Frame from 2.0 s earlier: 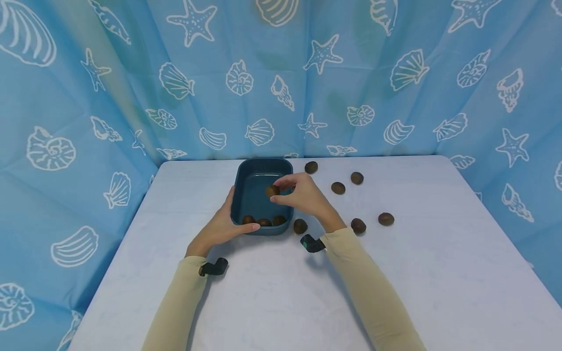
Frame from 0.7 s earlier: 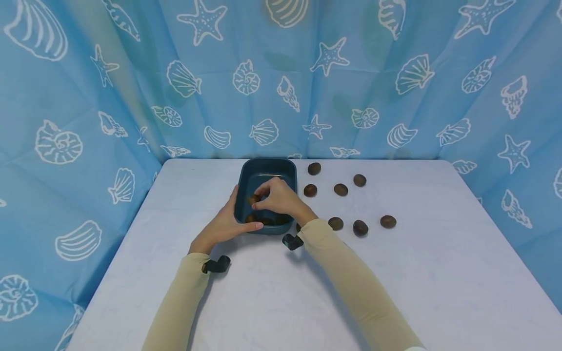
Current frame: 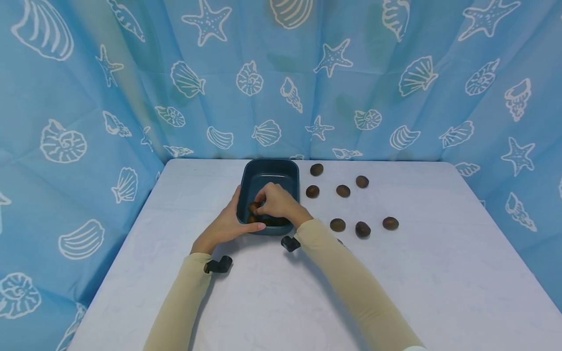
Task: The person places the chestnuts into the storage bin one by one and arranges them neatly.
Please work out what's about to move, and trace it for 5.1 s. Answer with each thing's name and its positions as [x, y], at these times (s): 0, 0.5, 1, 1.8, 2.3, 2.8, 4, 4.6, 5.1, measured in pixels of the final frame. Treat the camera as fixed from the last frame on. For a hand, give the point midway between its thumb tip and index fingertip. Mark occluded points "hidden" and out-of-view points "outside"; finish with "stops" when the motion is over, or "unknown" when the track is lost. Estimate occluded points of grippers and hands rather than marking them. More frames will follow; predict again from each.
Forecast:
brown chestnut: [338, 225] [338, 225] [338, 225] [338, 225] [338, 225] [338, 225] [336, 223] [335, 219] [333, 215]
right hand: [259, 207] [259, 207] [258, 205] [312, 181] [340, 190] [341, 207] [338, 223] [337, 219] [336, 216]

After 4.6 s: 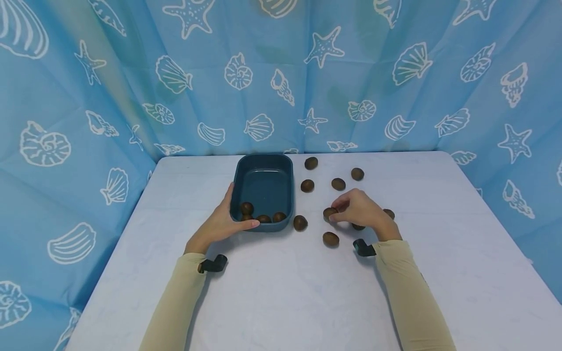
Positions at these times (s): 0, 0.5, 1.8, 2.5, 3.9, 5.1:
brown chestnut: [330, 214] [328, 209] [304, 195] [281, 192] [263, 205] [262, 209]
right hand: [333, 213] [332, 210] [309, 196] [285, 193] [267, 205] [266, 207]

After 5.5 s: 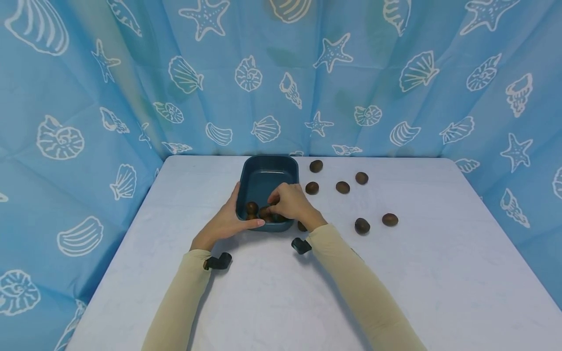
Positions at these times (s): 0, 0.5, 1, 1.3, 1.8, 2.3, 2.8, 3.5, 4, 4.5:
right hand: [272, 205] [286, 193] [308, 195] [311, 199] [311, 206] [309, 217] [307, 222] stops

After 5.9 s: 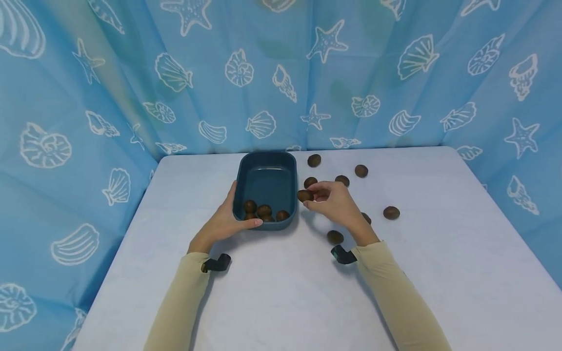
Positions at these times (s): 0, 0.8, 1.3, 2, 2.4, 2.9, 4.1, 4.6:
brown chestnut: [305, 196] [294, 190] [288, 191] [280, 195] [278, 199] [278, 203] [282, 206] [282, 206]
right hand: [309, 196] [299, 191] [293, 191] [285, 195] [283, 199] [282, 202] [306, 181] [343, 171]

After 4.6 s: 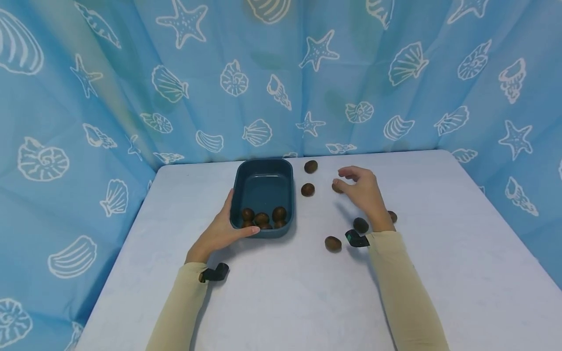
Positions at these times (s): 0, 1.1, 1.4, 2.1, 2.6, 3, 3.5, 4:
brown chestnut: [337, 186] [339, 186] [339, 186] [338, 186] [337, 187] [334, 186] [320, 183] [304, 182]
right hand: [339, 177] [344, 185] [342, 186] [340, 187] [341, 188] [337, 187] [325, 182] [312, 182]

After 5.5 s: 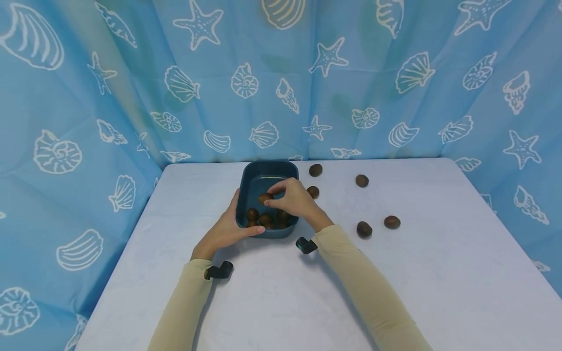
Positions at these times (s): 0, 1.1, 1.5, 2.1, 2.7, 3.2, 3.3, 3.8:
right hand: [271, 198] [269, 205] [269, 205] [268, 201] [306, 178] [322, 179] [323, 179] [325, 183]

